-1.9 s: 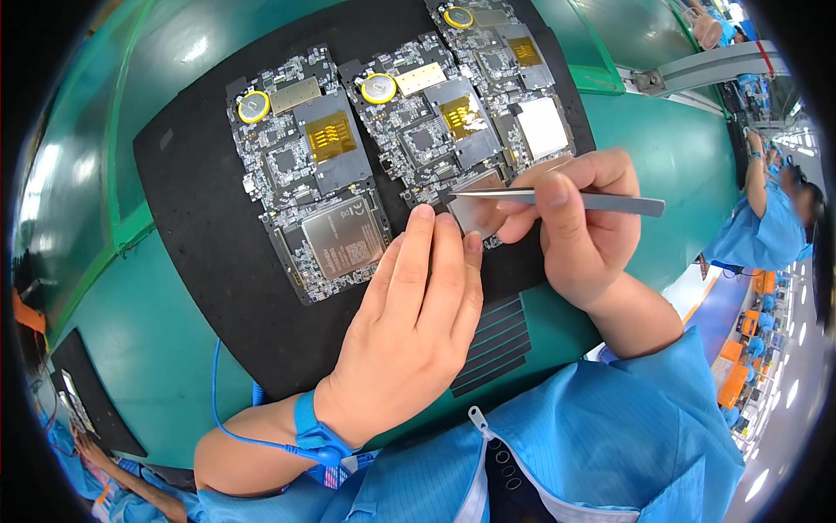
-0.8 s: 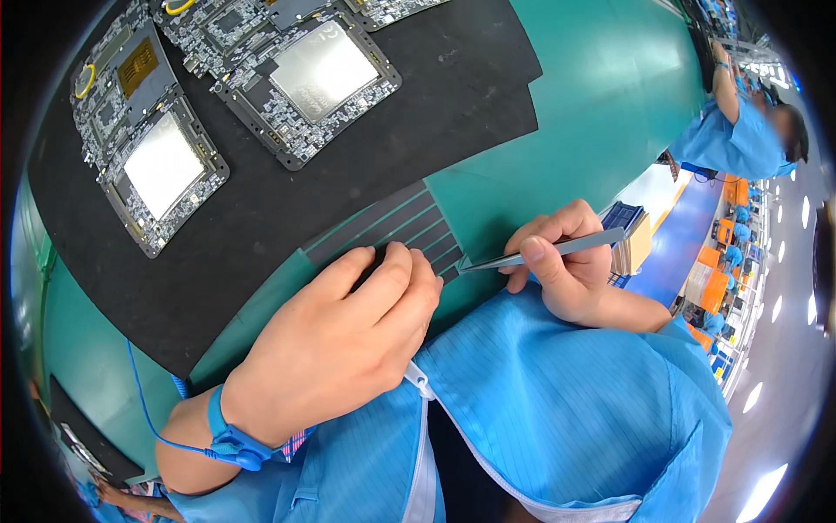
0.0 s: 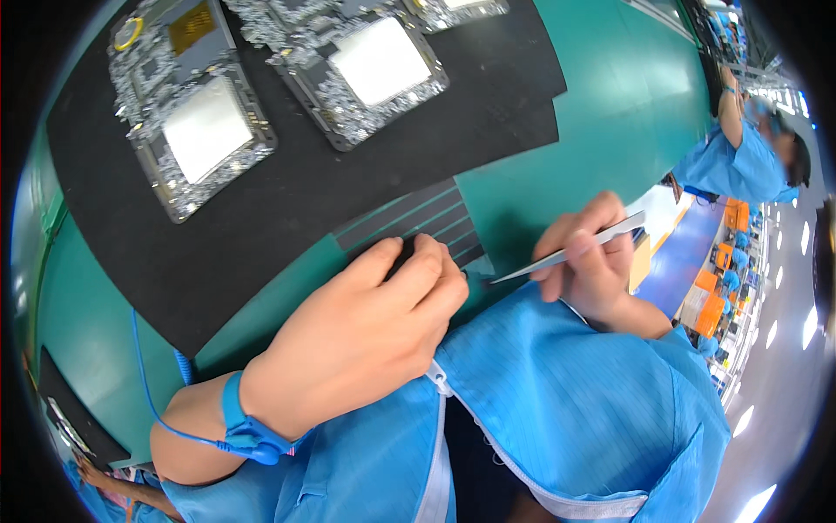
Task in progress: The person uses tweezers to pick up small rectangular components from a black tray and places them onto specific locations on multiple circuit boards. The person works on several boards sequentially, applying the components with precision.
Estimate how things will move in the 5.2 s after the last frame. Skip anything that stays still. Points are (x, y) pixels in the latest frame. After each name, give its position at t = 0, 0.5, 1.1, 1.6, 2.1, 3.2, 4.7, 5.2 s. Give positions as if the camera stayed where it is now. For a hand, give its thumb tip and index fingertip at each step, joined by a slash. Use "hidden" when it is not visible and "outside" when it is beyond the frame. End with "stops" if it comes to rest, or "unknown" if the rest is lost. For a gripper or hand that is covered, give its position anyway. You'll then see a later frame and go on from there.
metal tweezers: (570, 251) (342, 9) (316, 15) (322, 15) (326, 37) (620, 35) (679, 130) (543, 247)
small black adhesive pad: (483, 284) (219, 115) (230, 124) (249, 120) (257, 117) hidden hidden hidden
left hand: (419, 314)/(448, 274) (327, 255)/(261, 174) (325, 220)/(275, 172) (324, 221)/(279, 176) (330, 218)/(281, 170) (255, 261)/(204, 222) (294, 314)/(261, 262) (422, 308)/(440, 285)
right hand: (584, 231)/(577, 231) outside outside/(313, 7) outside/(315, 8) (300, 21)/(324, 18) outside/(582, 16) (720, 120)/(670, 106) (525, 248)/(530, 247)

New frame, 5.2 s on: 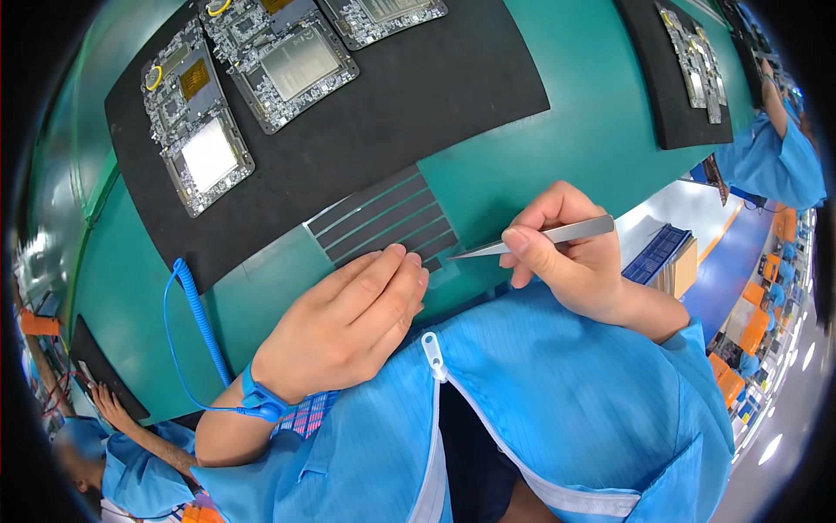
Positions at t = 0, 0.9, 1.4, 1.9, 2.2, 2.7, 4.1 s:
metal tweezers: (536, 239) (524, 236) outside outside outside outside outside
small black adhesive pad: (432, 264) (433, 266) outside (366, 8) (361, 11) (361, 10) hidden
left hand: (405, 301)/(420, 277) (402, 295)/(412, 280) (369, 73)/(364, 22) (365, 112)/(373, 31) (363, 109)/(372, 32) (360, 112)/(372, 33) (380, 236)/(382, 171)
right hand: (511, 240)/(522, 239) (512, 234)/(520, 209) outside outside outside outside outside

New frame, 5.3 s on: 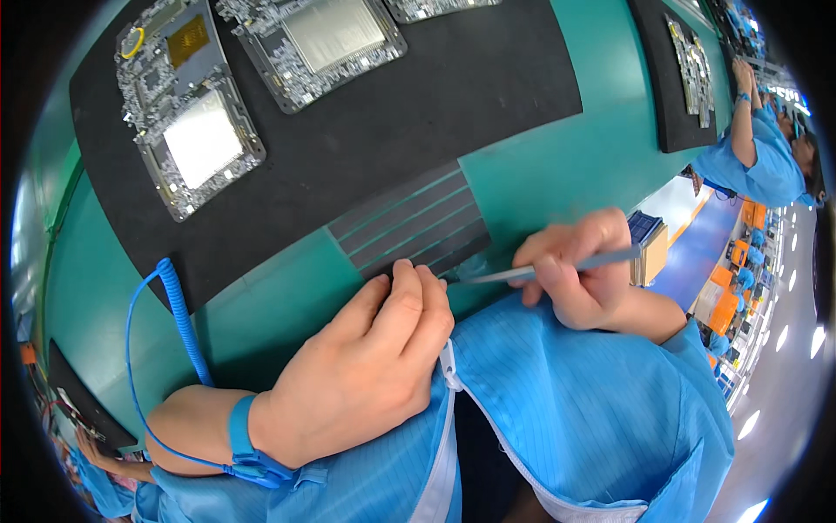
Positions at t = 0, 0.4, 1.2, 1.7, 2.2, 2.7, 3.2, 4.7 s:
metal tweezers: (546, 269) outside outside outside outside outside (539, 55) (509, 32)
small black adhesive pad: (444, 282) (359, 15) (309, 45) (312, 45) (323, 32) (321, 49) hidden hidden
left hand: (411, 330)/(430, 288) (353, 144)/(345, 58) (337, 124)/(329, 75) (338, 127)/(329, 77) (335, 126)/(339, 70) (345, 152)/(348, 74) (393, 350)/(404, 293) (295, 244)/(226, 167)
right hand: (541, 273)/(564, 251) outside outside outside outside outside/(427, 7) (558, 7)/outside outside

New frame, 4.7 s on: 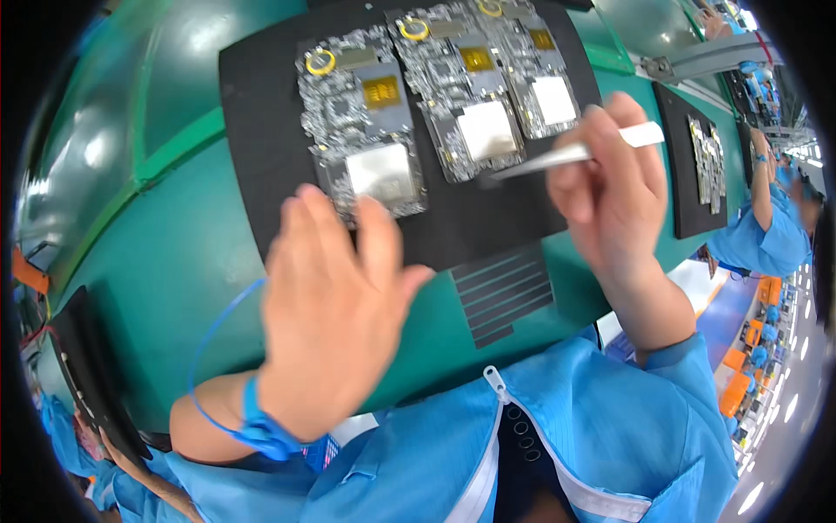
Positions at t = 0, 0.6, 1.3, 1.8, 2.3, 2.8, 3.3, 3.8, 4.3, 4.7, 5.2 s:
metal tweezers: (581, 152) (467, 113) (471, 117) (472, 114) (479, 164) (481, 172) (654, 123) (644, 157) (655, 179) (665, 201) (677, 232)
black foam tray with three circuit boards: (425, 137) (425, 137) (425, 137) (425, 137) (425, 137) (425, 137) (425, 137) (496, 163) (682, 164) (674, 162) (700, 162)
black foam tray with three circuit boards: outside outside outside outside outside outside outside outside outside outside (414, 124)
small black adhesive pad: (490, 182) (380, 172) (382, 169) (384, 163) (388, 165) (388, 165) hidden hidden hidden hidden hidden
left hand: (396, 278)/(368, 201) (404, 253)/(398, 204) (404, 254)/(400, 206) (396, 228)/(394, 216) (408, 259)/(402, 204) (407, 254)/(401, 202) (365, 250)/(368, 195) (241, 235)/(254, 231) (676, 172)/(660, 164) (399, 2)/outside (391, 273)/(406, 234)
right hand: (602, 127)/(593, 119) (454, 89)/(472, 72) (458, 95)/(479, 77) (450, 98)/(474, 77) (457, 165)/(474, 159) (450, 170)/(468, 167) (656, 81)/(631, 57) (633, 174)/(615, 149) (723, 199)/(724, 204) (732, 190)/(735, 186) (714, 187)/(669, 226)

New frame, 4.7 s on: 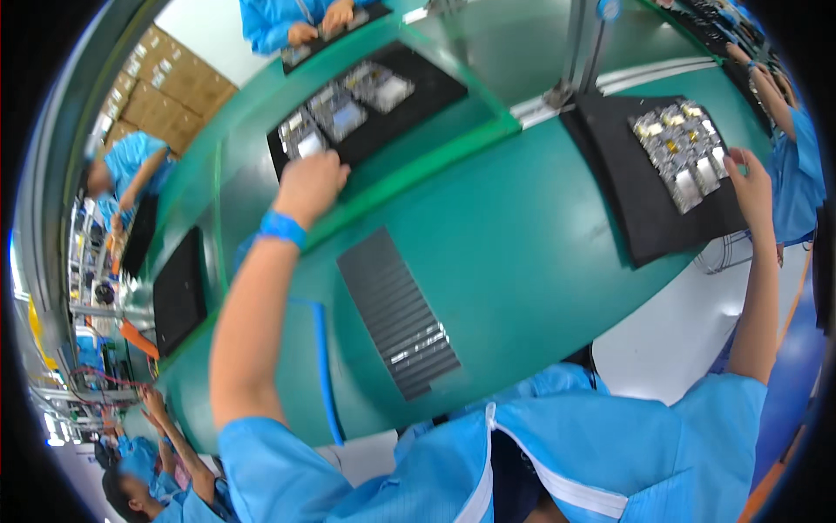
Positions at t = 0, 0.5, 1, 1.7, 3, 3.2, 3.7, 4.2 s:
metal tweezers: (565, 245) (570, 274) (485, 368) (477, 369) (441, 210) stops
black foam tray with three circuit boards: (359, 115) (388, 252) (408, 284) stops
small black adhesive pad: hidden hidden (435, 389) (431, 390) (410, 262) stops
left hand: (341, 173)/(327, 173) (347, 353)/(345, 330) (420, 418)/(424, 400) (420, 414)/(422, 398) (423, 322)/(430, 284) stops
right hand: (729, 159)/(733, 151) (585, 205)/(567, 271) (461, 377)/(476, 367) (459, 378)/(472, 362) (426, 202)/(433, 191) stops

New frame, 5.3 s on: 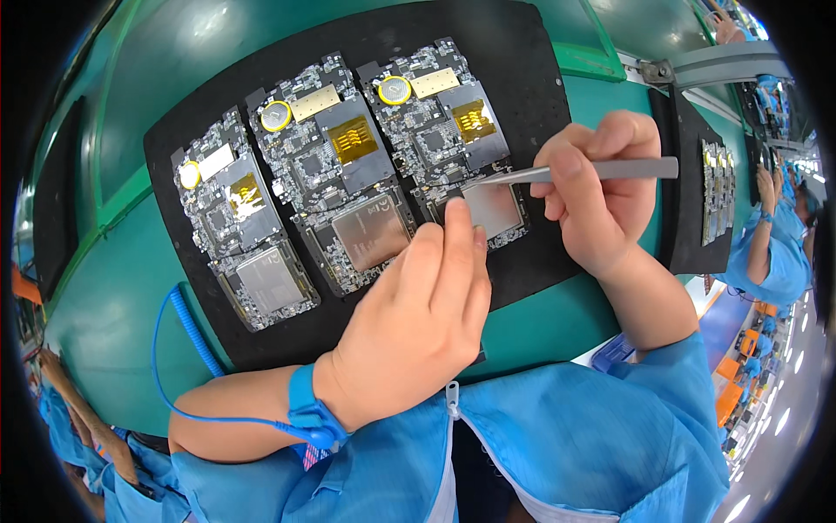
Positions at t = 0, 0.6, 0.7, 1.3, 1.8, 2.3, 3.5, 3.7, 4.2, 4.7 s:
metal tweezers: (571, 173) (567, 206) (584, 184) (511, 381) (497, 390) (494, 389) (429, 165) (423, 165) (430, 163) (427, 239)
small black adhesive pad: hidden hidden hidden (420, 384) (417, 384) (415, 386) (324, 222) (319, 223) (330, 217) (322, 222)
left hand: (447, 289)/(470, 240) (448, 308)/(468, 249) (446, 349)/(465, 295) (414, 414)/(407, 392) (416, 413)/(404, 392) (415, 415)/(402, 393) (371, 318)/(369, 260) (368, 317)/(365, 259) (364, 310)/(365, 262) (369, 318)/(363, 262)
right hand: (559, 156)/(592, 136) (538, 191)/(565, 188) (566, 169)/(604, 145) (492, 386)/(523, 367) (477, 392)/(506, 383) (476, 388)/(506, 383) (410, 148)/(440, 137) (401, 148)/(435, 141) (399, 154)/(434, 140) (389, 235)/(421, 237)

